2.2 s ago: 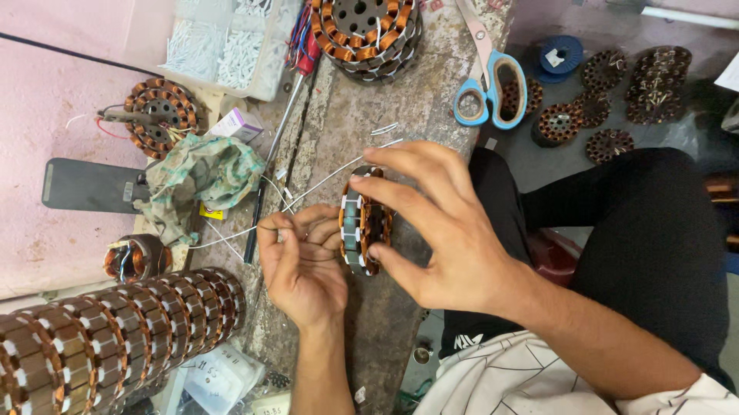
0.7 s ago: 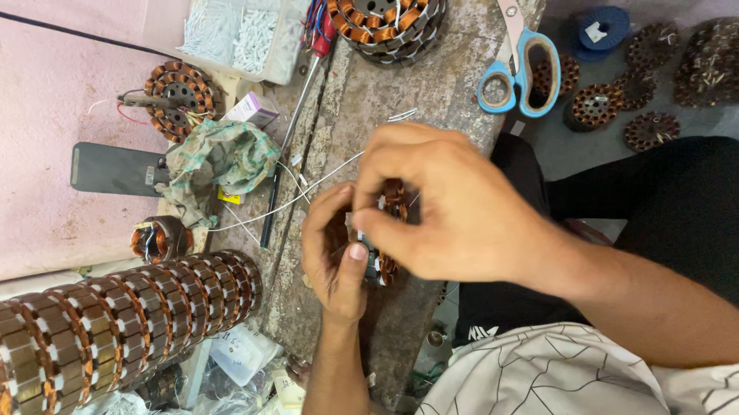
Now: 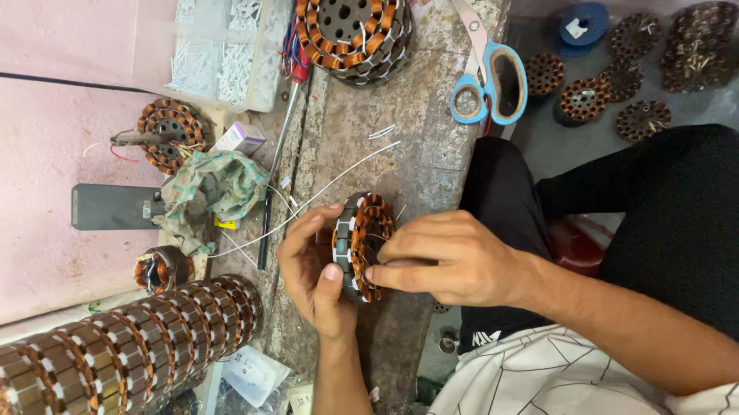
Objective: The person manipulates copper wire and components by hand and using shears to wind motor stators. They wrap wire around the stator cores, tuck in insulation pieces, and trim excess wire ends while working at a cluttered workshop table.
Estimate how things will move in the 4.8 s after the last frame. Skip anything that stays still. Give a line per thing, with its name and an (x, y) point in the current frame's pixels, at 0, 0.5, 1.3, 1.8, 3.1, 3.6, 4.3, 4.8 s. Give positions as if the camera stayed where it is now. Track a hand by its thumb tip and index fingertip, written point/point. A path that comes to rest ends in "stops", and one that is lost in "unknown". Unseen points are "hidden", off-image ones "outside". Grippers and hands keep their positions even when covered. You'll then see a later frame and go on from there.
copper-wound motor stator: (361, 247) (365, 249) (366, 247) (367, 247) (368, 250) (364, 265) (367, 247) (353, 249)
left hand: (334, 267)/(316, 219) (337, 270)/(317, 224) (337, 268)/(320, 223) (338, 270)/(327, 250) (335, 254)/(333, 233) (305, 247)/(313, 243) (291, 283)/(309, 227) (260, 341)/(331, 218)
right hand: (410, 268)/(388, 266) (411, 299)/(391, 288) (393, 257)/(389, 245) (386, 245)/(387, 236) (384, 252)/(371, 229) (370, 241)/(325, 229) (377, 283)/(368, 245) (404, 227)/(392, 215)

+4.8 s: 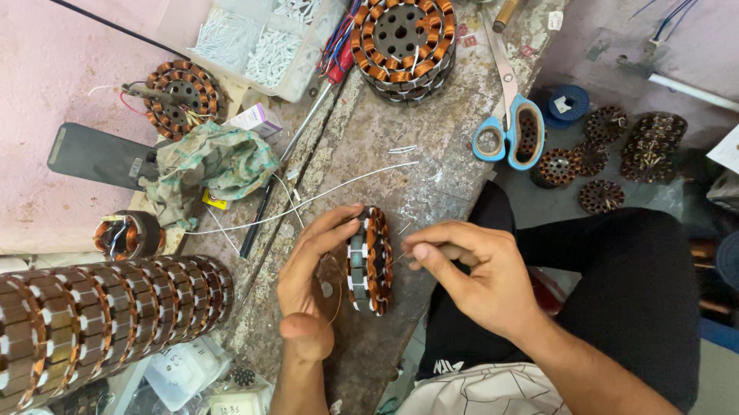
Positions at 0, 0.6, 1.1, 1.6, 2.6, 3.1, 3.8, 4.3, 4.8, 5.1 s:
copper-wound motor stator: (369, 261) (356, 290) stops
blue-handled scissors: (510, 106) (510, 106) (510, 106) (510, 106) (510, 106) (510, 106) (510, 106) (509, 128) (650, 277) (575, 351)
short white insulation sleeve: (402, 148) (423, 155) (442, 161) (529, 291) (529, 288) (534, 286) (526, 280) (522, 254) (508, 261) (515, 268)
short white insulation sleeve: (402, 151) (423, 157) (442, 163) (529, 296) (529, 291) (544, 291) (526, 284) (524, 259) (511, 265) (517, 272)
left hand: (283, 327)/(353, 226) (390, 388)/(325, 373) (495, 304)/(487, 265) (517, 294)/(525, 291) (520, 293)/(530, 292) (517, 289)/(525, 287) (517, 288)/(528, 282) (514, 275)/(506, 274) (498, 275)/(490, 277) (507, 279)/(499, 281)
right hand: (417, 251)/(408, 238) (407, 156)/(406, 151) (470, 180)/(467, 172) (562, 310)/(554, 302) (545, 298)/(544, 289) (537, 305)/(535, 290) (545, 294)/(544, 282) (498, 155)/(528, 131) (612, 310)/(610, 261) (581, 411)/(554, 372)

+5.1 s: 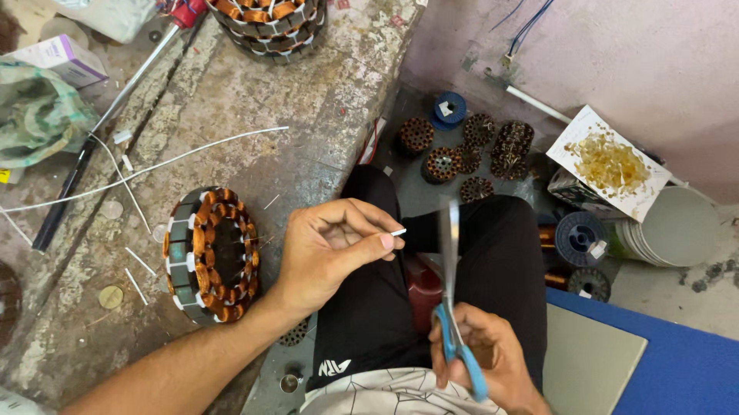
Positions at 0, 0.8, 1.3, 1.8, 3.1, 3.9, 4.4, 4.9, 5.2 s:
blue-handled scissors: (448, 305) (426, 296) (483, 220) (363, 92) (429, 167) (444, 288) (444, 294) (448, 293) (449, 287)
short white insulation sleeve: (397, 232) (401, 235) (405, 240) (317, 135) (404, 224) (402, 233) stops
short white insulation sleeve: (398, 234) (401, 238) (405, 243) (316, 141) (305, 123) stops
left hand: (387, 238)/(379, 241) (388, 238)/(382, 240) (394, 248)/(385, 248) (401, 258)/(392, 251) (386, 230)/(382, 200) (401, 238)/(401, 244) stops
right hand: (454, 366)/(433, 336) (422, 344)/(418, 327) (430, 261)/(448, 235) (343, 141)/(356, 116) (414, 222)/(422, 186) (434, 340)/(442, 305) (430, 342)/(438, 315) (438, 342)/(442, 314) (439, 339)/(442, 304)

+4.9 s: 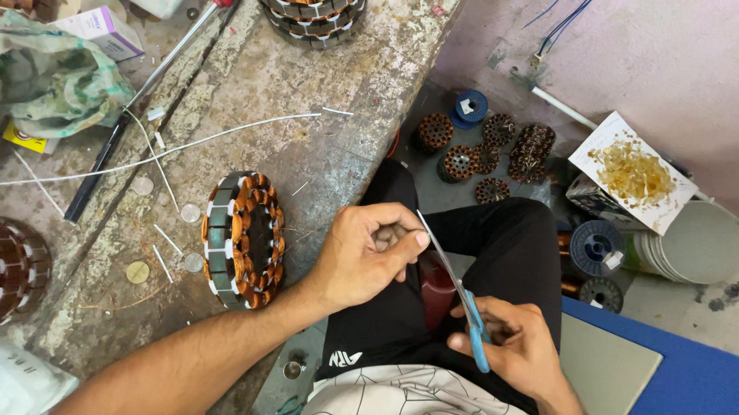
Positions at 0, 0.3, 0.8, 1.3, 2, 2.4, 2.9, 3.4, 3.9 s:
blue-handled scissors: (464, 295) (467, 289) (459, 285) (489, 213) (364, 52) (362, 71) stops
short white insulation sleeve: (425, 232) (421, 231) (422, 234) (436, 239) (433, 228) (428, 222) (477, 235) (264, 272) (253, 261)
left hand: (426, 237)/(423, 245) (423, 235)/(421, 242) (425, 239)/(419, 250) (434, 242)/(432, 248) (425, 236)/(429, 237) (418, 238)/(419, 225) (419, 367)/(414, 329) (223, 276)/(187, 234) (225, 282)/(193, 233)
right hand: (451, 342)/(456, 315) (453, 339)/(458, 305) (446, 333)/(451, 305) (482, 253)/(498, 231) (416, 106)/(380, 36) (421, 155)/(407, 122) (472, 260)/(477, 246) (285, 278)/(287, 262) (271, 271)/(273, 253)

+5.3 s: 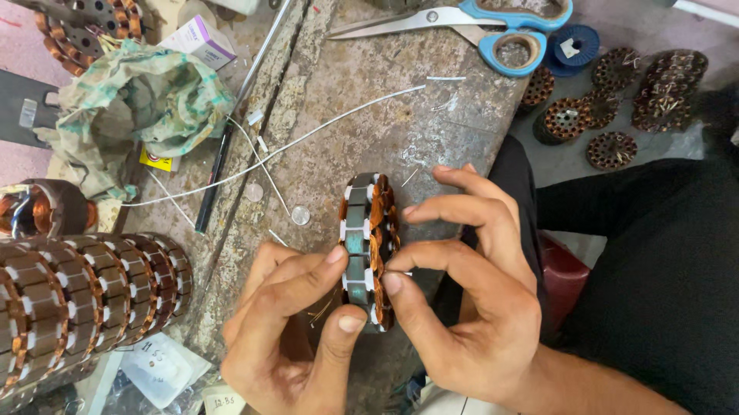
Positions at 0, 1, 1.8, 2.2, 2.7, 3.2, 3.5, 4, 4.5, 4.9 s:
copper-wound motor stator: (369, 251) (374, 246) (391, 251) (482, 256) (496, 254) (496, 256) (493, 252) (505, 251) (489, 252) (493, 253)
left hand: (367, 302)/(337, 261) (386, 327)/(339, 275) (411, 347)/(351, 268) (421, 356)/(380, 308) (389, 323)/(375, 291) (385, 319)/(375, 294) (381, 315)/(372, 290) (384, 309)/(369, 289) (384, 307)/(370, 288) (393, 313)/(380, 292)
right hand: (393, 277)/(397, 263) (386, 296)/(393, 285) (408, 300)/(404, 285) (526, 297)/(516, 245) (558, 307)/(557, 260) (572, 286)/(572, 253) (567, 302)/(562, 249) (589, 288)/(592, 257) (535, 291)/(540, 248) (538, 286)/(538, 251)

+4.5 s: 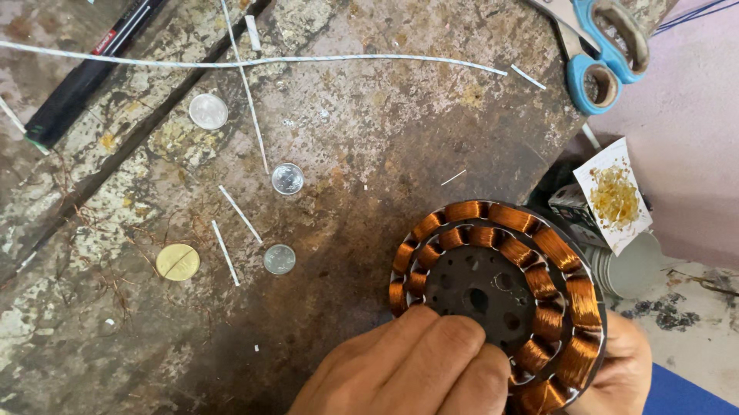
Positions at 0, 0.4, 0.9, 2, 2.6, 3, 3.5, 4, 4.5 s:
copper-wound motor stator: (497, 304) (499, 305) (469, 290) (463, 340) (454, 329) (455, 338) (433, 330) (499, 354) (526, 347)
short white insulation sleeve: hidden hidden hidden hidden hidden hidden (411, 386) (497, 397) (529, 383)
left hand: (494, 399)/(481, 370) (498, 406)/(483, 373) outside/(487, 351) outside outside/(424, 404) outside/(424, 393) (398, 398)/(394, 351) outside/(491, 333) outside/(512, 316)
right hand: (528, 350)/(536, 308) (532, 346)/(534, 311) (508, 344)/(502, 314) (460, 388)/(486, 371) (462, 384)/(486, 359) (461, 391)/(488, 357) (468, 373)/(482, 345) (604, 257)/(605, 244) outside

